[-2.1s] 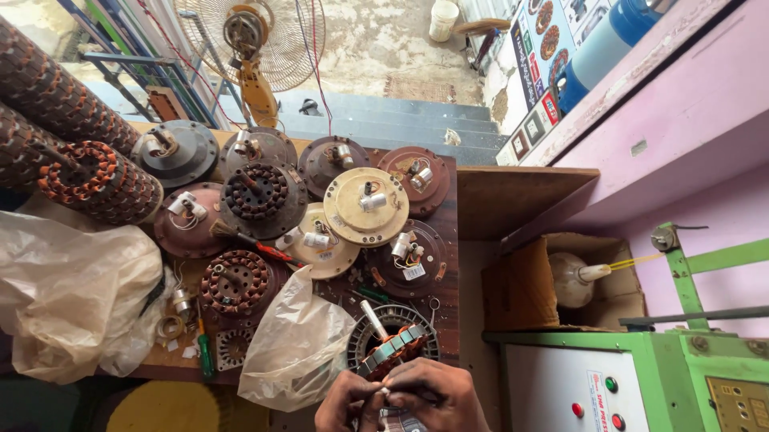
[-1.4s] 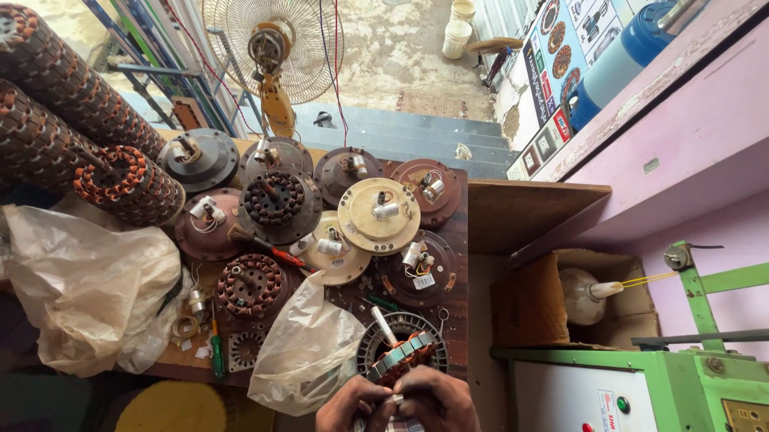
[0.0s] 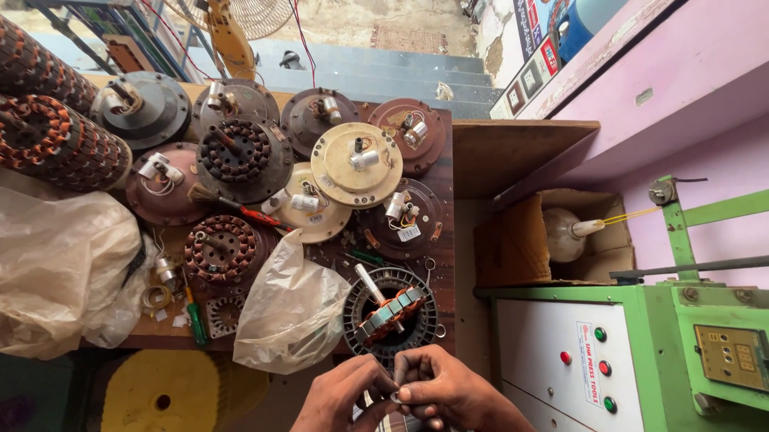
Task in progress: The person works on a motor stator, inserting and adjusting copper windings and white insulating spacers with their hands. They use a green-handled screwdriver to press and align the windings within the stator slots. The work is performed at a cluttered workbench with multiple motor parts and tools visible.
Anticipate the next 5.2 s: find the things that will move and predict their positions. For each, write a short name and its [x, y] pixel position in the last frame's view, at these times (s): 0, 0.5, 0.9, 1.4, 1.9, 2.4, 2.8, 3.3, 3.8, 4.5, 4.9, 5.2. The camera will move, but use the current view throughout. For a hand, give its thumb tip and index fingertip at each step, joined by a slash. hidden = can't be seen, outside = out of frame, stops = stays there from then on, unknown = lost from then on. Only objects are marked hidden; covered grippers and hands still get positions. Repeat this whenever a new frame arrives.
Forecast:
copper-wound stator with teal rim and steel shaft: [389, 314] [405, 311] [403, 323] [392, 328] [393, 326] [395, 326] [391, 326] [392, 326] [391, 329] stops
small white insulating spacer: [395, 397] [445, 311] [426, 324] [408, 333] [405, 334] [403, 335] stops
left hand: [398, 403]/[387, 387] [403, 353]/[393, 306] [402, 342]/[398, 308] [402, 340]/[399, 307] [403, 345]/[396, 299] [398, 342]/[397, 307] [396, 340]/[396, 306] [400, 342]/[395, 307] [398, 349]/[394, 309] [399, 337]/[377, 316] stops
right hand: [401, 389]/[405, 389] [445, 312]/[454, 308] [432, 321]/[437, 320] [415, 346]/[421, 328] [414, 340]/[416, 333] [409, 342]/[414, 333] [404, 355]/[402, 334] [414, 342]/[400, 334] [407, 344]/[397, 335] [398, 344]/[397, 305] stops

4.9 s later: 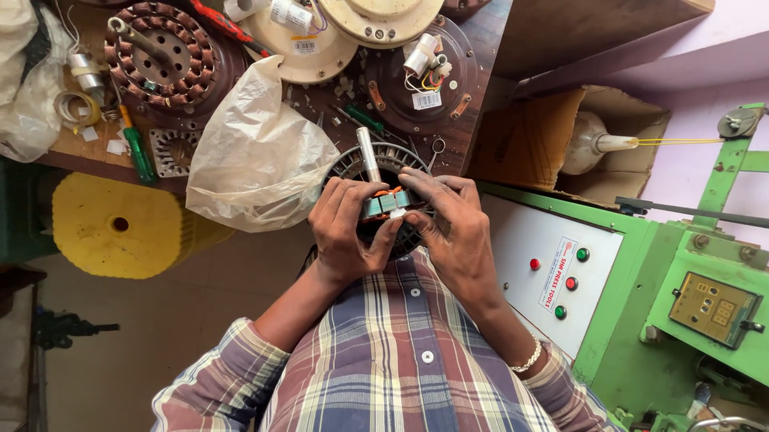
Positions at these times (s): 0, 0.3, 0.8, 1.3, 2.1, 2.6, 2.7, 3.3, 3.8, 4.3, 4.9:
left hand: [404, 213]/[381, 184] [401, 210]/[380, 184] [398, 209]/[377, 183] [399, 209]/[377, 184] [398, 199]/[389, 177] [393, 210]/[382, 179] [393, 208]/[382, 178] [395, 204]/[391, 180] [394, 220]/[379, 180] stops
right hand: [399, 217]/[405, 174] [396, 215]/[403, 175] [397, 214]/[400, 177] [402, 213]/[403, 179] [424, 208]/[410, 170] [414, 221]/[420, 190] [412, 224]/[417, 195] [421, 221]/[412, 202] [420, 217]/[416, 213] [409, 223]/[400, 210] [420, 222]/[405, 215]

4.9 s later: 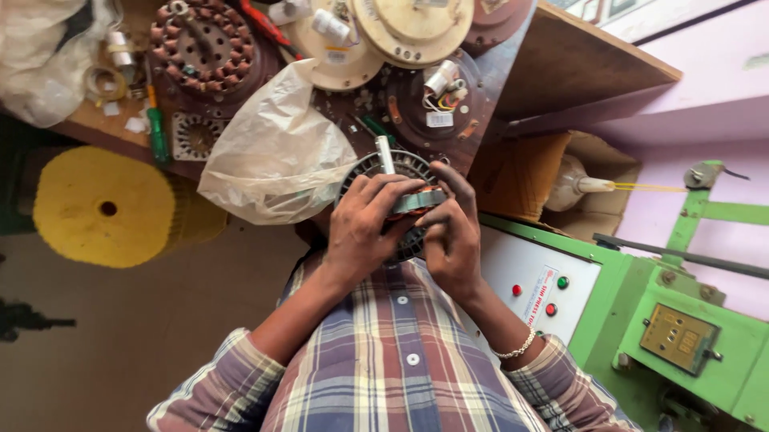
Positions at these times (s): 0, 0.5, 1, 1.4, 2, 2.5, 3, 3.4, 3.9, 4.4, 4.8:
copper-wound stator with teal rim and steel shaft: [402, 202] [418, 217] [418, 224] [418, 222] [418, 221] [401, 220] [424, 219] [425, 195] [410, 179] stops
green-handled screwdriver: [389, 140] [389, 140] [389, 140] [389, 140] [389, 140] [389, 140] [389, 140] [389, 140] [389, 140] [389, 140] [400, 121]
left hand: [412, 216]/[419, 178] [432, 236]/[434, 198] [443, 262]/[440, 218] [437, 238]/[436, 223] [432, 234]/[440, 220] [392, 175]/[386, 143] [433, 209]/[434, 195] [439, 207]/[446, 181] [246, 195]/[270, 200] [226, 237]/[257, 232] [298, 259]/[295, 245]
right hand: [439, 225]/[428, 215] [467, 226]/[466, 207] [464, 242]/[460, 219] [458, 239]/[457, 217] [451, 238]/[455, 216] [444, 232]/[450, 209] [503, 260]/[512, 220] [493, 266]/[486, 256] [445, 176]/[442, 165] [408, 155]/[404, 142] [420, 144]/[425, 138]

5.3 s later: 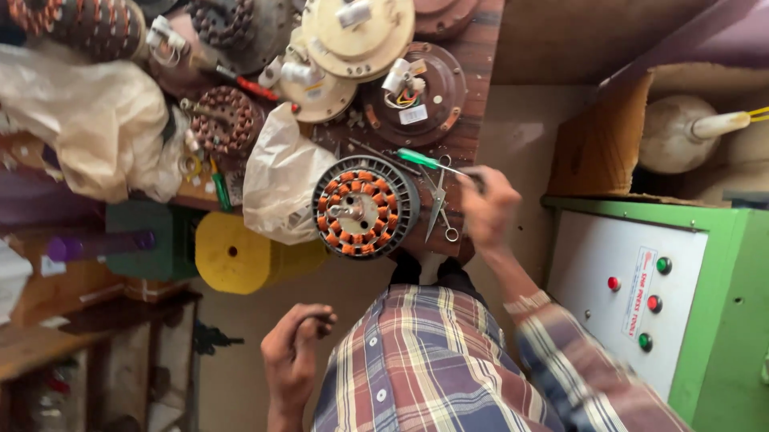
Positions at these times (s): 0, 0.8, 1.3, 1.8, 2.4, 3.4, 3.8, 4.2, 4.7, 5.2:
copper-wound stator with teal rim and steel shaft: [357, 211] [357, 211] [357, 211] [357, 211] [341, 233] [334, 231] [333, 233] [332, 233] [333, 226] [334, 225]
green-handled screwdriver: [437, 164] [420, 270] [501, 247] [450, 235] [428, 211] [414, 216] [409, 216] [409, 207] [416, 231] [414, 232]
left hand: [311, 319]/[330, 312] [436, 293]/[431, 281] outside/[357, 407] [314, 426]/[330, 408] [353, 253]/[349, 241] [376, 266]/[360, 225] [378, 267]/[362, 227] [378, 264]/[363, 226] [369, 266]/[360, 240] [369, 258]/[366, 235]
right hand: [462, 182]/[464, 179] [428, 277]/[424, 257] [528, 236]/[524, 225] [469, 231]/[478, 208] [430, 212]/[474, 170] [404, 221]/[436, 180] [402, 218]/[426, 185] [396, 208]/[417, 169] [424, 224]/[428, 203] [409, 226]/[418, 207]

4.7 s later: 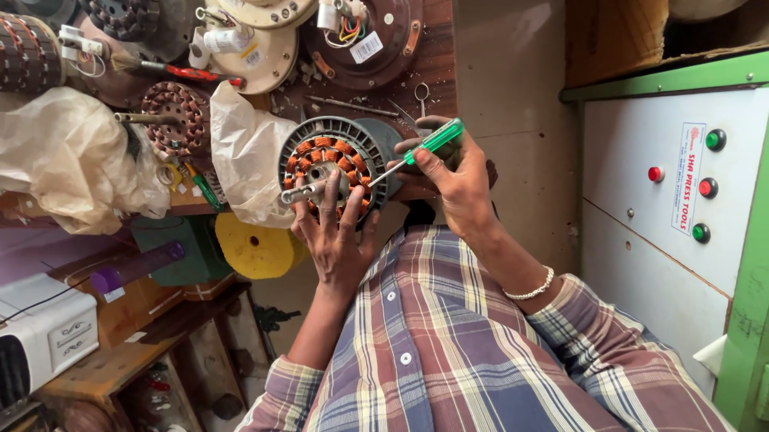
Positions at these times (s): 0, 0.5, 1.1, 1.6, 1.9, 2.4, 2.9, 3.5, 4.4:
green-handled screwdriver: [410, 158] [402, 160] [403, 192] [452, 161] [444, 160] [433, 154] [414, 153] [410, 149] [415, 169]
left hand: [376, 211]/[357, 186] [374, 203]/[362, 179] [371, 204]/[360, 182] [297, 187]/[294, 167] [296, 184]/[293, 172] [343, 223]/[330, 209] [382, 203]/[367, 165] [383, 202]/[363, 168] [386, 203]/[372, 172]
right hand: [421, 149]/[422, 125] [404, 156]/[410, 132] [416, 188]/[417, 175] [461, 161]/[464, 135] [447, 163]/[456, 136] [433, 159]/[443, 134] [408, 154]/[421, 136] [410, 155]/[418, 134] [408, 169]/[413, 158]

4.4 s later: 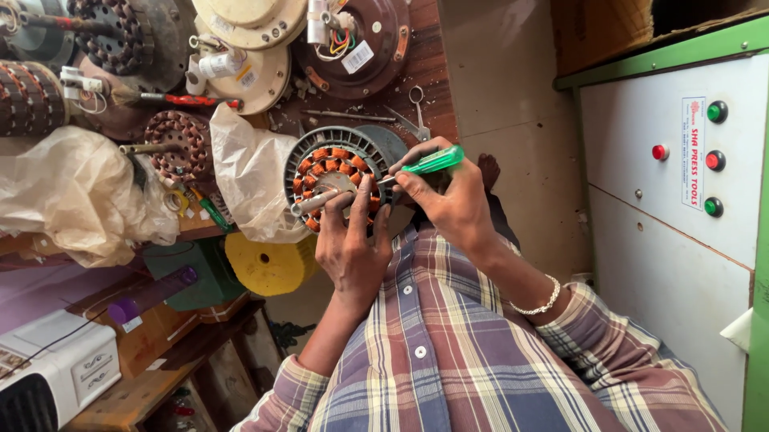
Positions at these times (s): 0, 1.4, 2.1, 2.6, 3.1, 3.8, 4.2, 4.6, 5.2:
copper-wound stator with teal rim and steel shaft: [335, 191] [336, 173] [340, 182] [330, 185] [335, 176] stops
green-handled screwdriver: [407, 172] [413, 159] [463, 173] [472, 151] [435, 141] [397, 156] [394, 178] [422, 165] [432, 171]
left hand: [383, 208]/[366, 177] [376, 212]/[371, 180] [326, 216]/[269, 188] [328, 184]/[323, 170] [356, 210]/[349, 195] [372, 194]/[349, 155] [373, 196]/[351, 158] [375, 200]/[354, 165] [334, 202]/[269, 159]
right hand: [400, 171]/[405, 161] [402, 159]/[406, 147] [459, 166]/[456, 159] [477, 144]/[473, 137] [433, 134]/[432, 126] [391, 166]/[386, 149] [387, 185]/[384, 169] [425, 161]/[422, 152] [435, 170]/[433, 160]

